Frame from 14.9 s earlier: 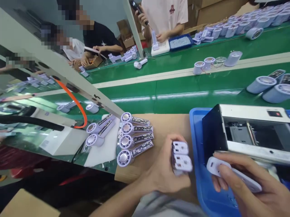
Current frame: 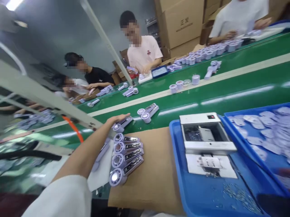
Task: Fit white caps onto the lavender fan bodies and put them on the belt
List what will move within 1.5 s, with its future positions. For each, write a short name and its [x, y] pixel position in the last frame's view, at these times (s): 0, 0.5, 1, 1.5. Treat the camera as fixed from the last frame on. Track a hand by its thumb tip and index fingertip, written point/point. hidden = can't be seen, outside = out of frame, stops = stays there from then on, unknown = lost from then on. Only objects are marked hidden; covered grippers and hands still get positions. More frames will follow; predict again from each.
pair of lavender fan bodies: hidden [130, 114] [169, 170] [169, 179]
white oval cap: hidden hidden [185, 168] [168, 166]

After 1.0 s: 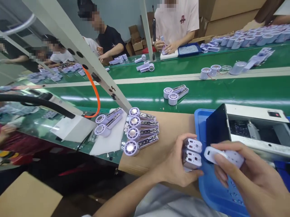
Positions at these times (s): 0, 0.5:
pair of lavender fan bodies: [192, 154] [194, 162]
white oval cap: [215, 155] [197, 152]
white oval cap: [234, 159] [212, 151]
left hand: [206, 181]/[194, 139] [211, 180]/[193, 152]
right hand: [199, 146]/[213, 150] [180, 138]/[196, 143]

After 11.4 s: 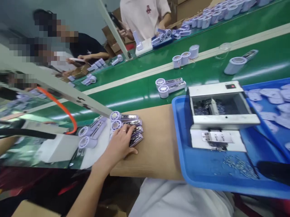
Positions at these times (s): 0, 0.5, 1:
pair of lavender fan bodies: [132, 136] [157, 139] [168, 152]
left hand: [134, 151]/[136, 129] [170, 163]/[156, 122] [181, 165]/[160, 137]

